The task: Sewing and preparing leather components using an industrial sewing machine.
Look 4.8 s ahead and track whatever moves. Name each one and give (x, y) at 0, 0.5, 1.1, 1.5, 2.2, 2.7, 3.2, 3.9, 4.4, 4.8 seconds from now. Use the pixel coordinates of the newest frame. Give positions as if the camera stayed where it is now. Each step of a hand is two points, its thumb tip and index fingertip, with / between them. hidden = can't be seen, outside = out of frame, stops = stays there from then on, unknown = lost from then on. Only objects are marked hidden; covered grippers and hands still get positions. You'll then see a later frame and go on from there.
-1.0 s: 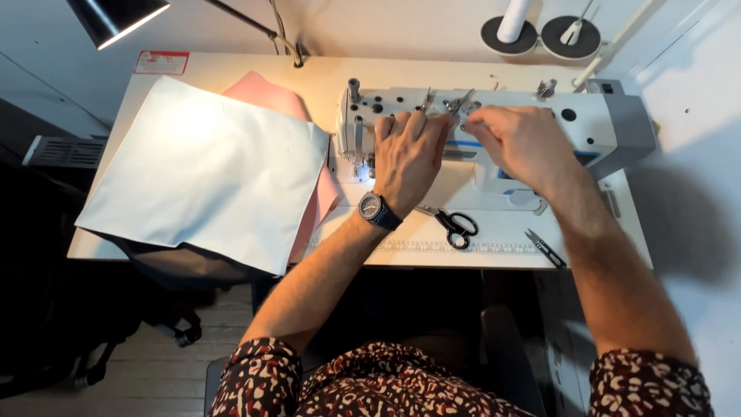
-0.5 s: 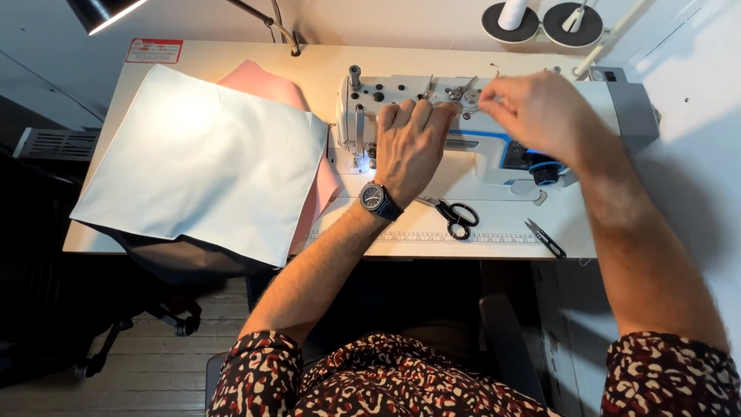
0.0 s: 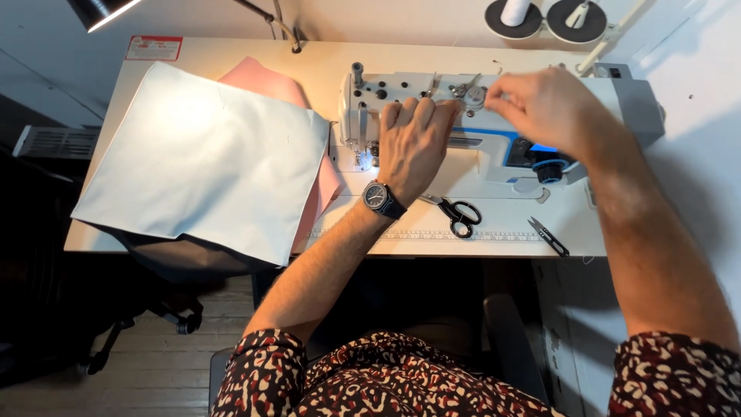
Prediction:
black-handled scissors: (450, 211) (450, 211) (450, 211) (450, 211) (450, 211) (450, 211) (454, 221) (477, 212) (474, 182) (480, 234)
white sewing thread: (476, 102) (475, 106) (469, 102) (474, 105) (469, 183) (420, 292) (423, 229) (436, 236) (434, 231) hidden
left hand: (452, 116)/(453, 108) (453, 118)/(455, 108) (457, 118)/(458, 109) (454, 118)/(457, 108) (463, 157)/(456, 144) (415, 218)/(433, 223) (399, 248)/(410, 250) (406, 271)/(414, 272) (414, 270)/(420, 272) (355, 264)/(356, 257)
right hand: (487, 104)/(491, 97) (487, 106)/(491, 98) (480, 105)/(487, 100) (491, 116)/(495, 112) (480, 223)/(476, 210) (447, 316)/(445, 304) (468, 238)/(478, 232) (513, 246)/(473, 245) (507, 212)/(470, 219) (487, 256)/(492, 257)

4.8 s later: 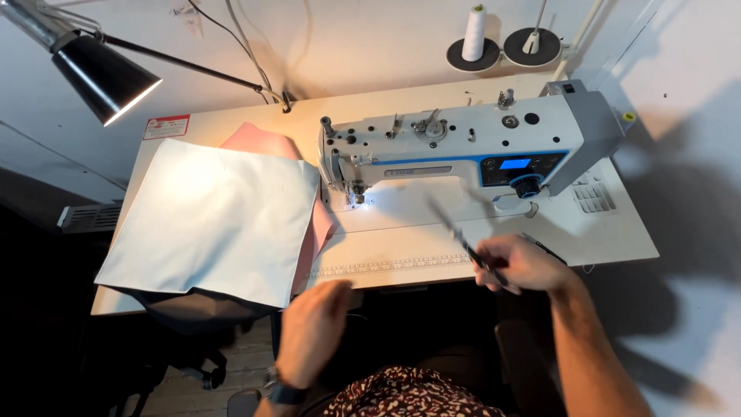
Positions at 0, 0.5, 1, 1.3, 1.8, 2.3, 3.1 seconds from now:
black-handled scissors: (469, 249) (490, 238) stops
left hand: (350, 290)/(351, 283) (208, 204)/(198, 191) (274, 204)/(255, 189) (272, 211)/(256, 204) (271, 212)/(259, 209) (269, 214)/(258, 210) (384, 168)/(389, 155)
right hand: (478, 269)/(486, 270) (507, 262)/(511, 251) (443, 113)/(436, 102) (444, 117)/(441, 113) (454, 126)/(451, 119) (445, 142)/(444, 123) (464, 131)/(445, 118)

